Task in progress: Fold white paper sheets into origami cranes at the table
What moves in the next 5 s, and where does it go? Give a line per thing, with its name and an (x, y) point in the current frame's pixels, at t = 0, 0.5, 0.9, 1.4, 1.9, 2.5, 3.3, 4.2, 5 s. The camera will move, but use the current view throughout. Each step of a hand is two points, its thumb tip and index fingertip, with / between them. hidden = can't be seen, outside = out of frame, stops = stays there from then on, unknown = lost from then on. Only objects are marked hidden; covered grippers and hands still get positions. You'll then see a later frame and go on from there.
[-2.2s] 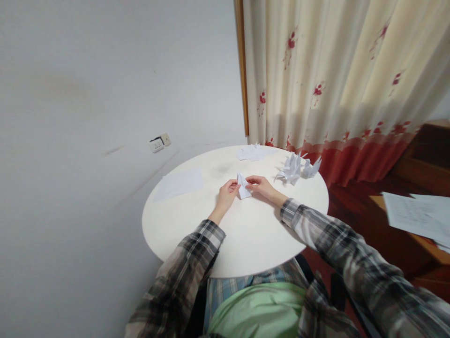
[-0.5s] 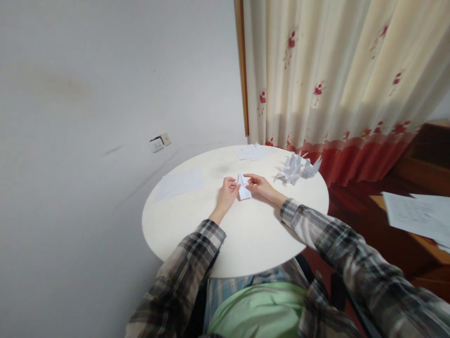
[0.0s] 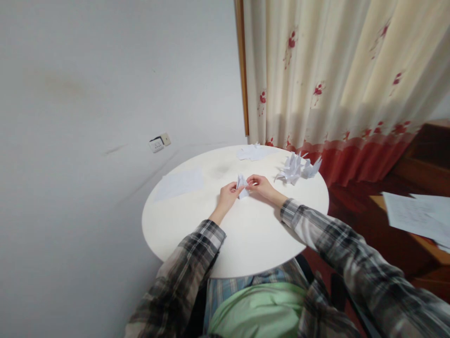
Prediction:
left hand: (244, 187)/(243, 187) (242, 188)/(243, 188) (242, 187)/(242, 188) (244, 186)/(245, 184) (242, 184)/(243, 181) (241, 184)/(242, 180) (242, 188)/(243, 183) (237, 182)/(239, 185) (245, 187)/(243, 187)
right hand: (246, 188)/(247, 184) (245, 187)/(248, 189) (244, 188)/(245, 188) (244, 191)/(246, 192) (244, 191)/(245, 191) (245, 188)/(244, 187) (244, 190)/(247, 191) (243, 192)/(245, 193) (248, 181)/(248, 181)

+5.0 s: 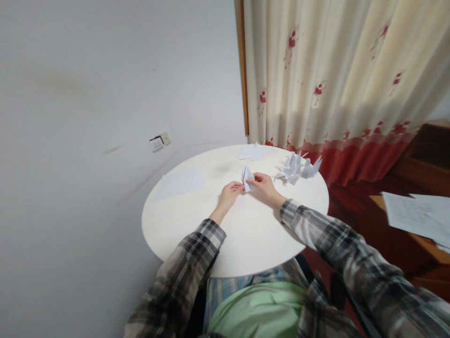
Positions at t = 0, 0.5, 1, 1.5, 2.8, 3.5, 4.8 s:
partly folded white paper crane: (247, 179) (246, 180) (244, 187) (244, 190) stops
left hand: (245, 187)/(243, 187) (244, 190)/(245, 187) (239, 184)/(237, 179) (237, 181)/(237, 179) stops
right hand: (248, 181)/(248, 181) (247, 182)/(247, 181) (244, 189)/(245, 189) (244, 192)/(245, 191) stops

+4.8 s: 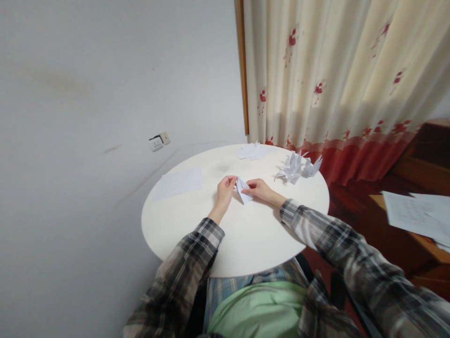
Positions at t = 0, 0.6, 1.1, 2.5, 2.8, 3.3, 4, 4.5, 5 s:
left hand: (237, 178)/(237, 180) (244, 183)/(244, 183) (242, 183)/(242, 183) (249, 190)/(248, 188) (249, 190)/(248, 188) (249, 191)/(248, 189) (248, 191)/(247, 189) (249, 190)/(247, 188) (244, 186)/(242, 185)
right hand: (242, 192)/(245, 193) (245, 184)/(244, 185) (247, 189)/(245, 187) (253, 181)/(251, 179) (253, 181)/(251, 178) (252, 179)/(252, 177) (249, 180)/(251, 177) (248, 180)/(250, 176) (242, 192)/(246, 191)

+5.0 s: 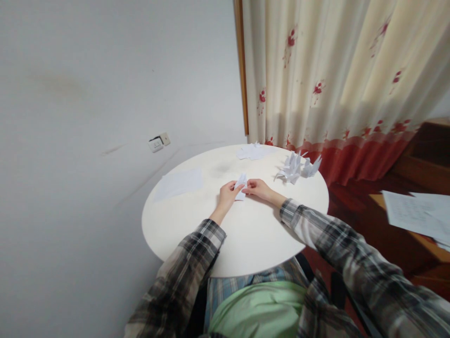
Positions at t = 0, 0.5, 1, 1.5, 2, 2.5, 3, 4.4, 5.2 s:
partly folded white paper crane: (241, 188) (243, 181) (242, 177) (241, 176) (244, 179) (243, 179) (243, 180) (242, 180) (243, 186)
right hand: (242, 192)/(246, 191) (246, 183)/(249, 183) (244, 187)/(249, 188) (244, 187)/(246, 185) (245, 186)/(247, 186) (246, 185)/(247, 184) stops

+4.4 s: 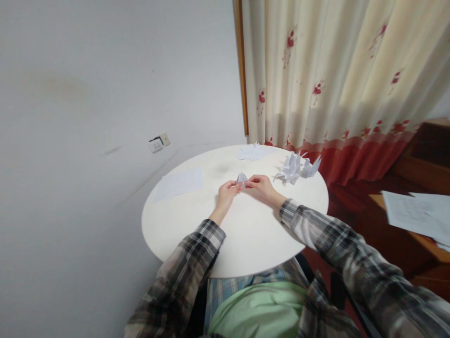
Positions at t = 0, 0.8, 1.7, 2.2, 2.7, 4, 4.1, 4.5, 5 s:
partly folded white paper crane: (242, 180) (243, 186) (243, 189) (244, 193) (243, 193) (247, 196) stops

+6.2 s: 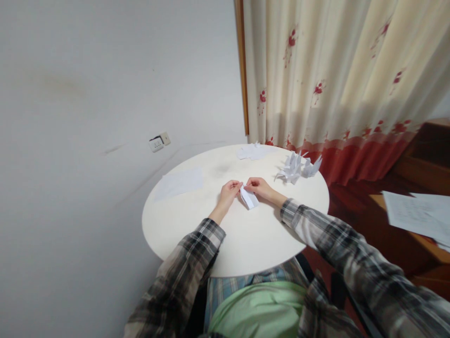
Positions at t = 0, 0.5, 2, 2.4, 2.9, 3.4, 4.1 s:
partly folded white paper crane: (248, 197) (245, 194) (242, 185) stops
right hand: (245, 188)/(249, 189) (245, 187)/(247, 188) (247, 181)/(246, 180) (247, 183)/(247, 180) (246, 186)/(249, 184) (247, 181)/(246, 185) (250, 182)/(249, 182)

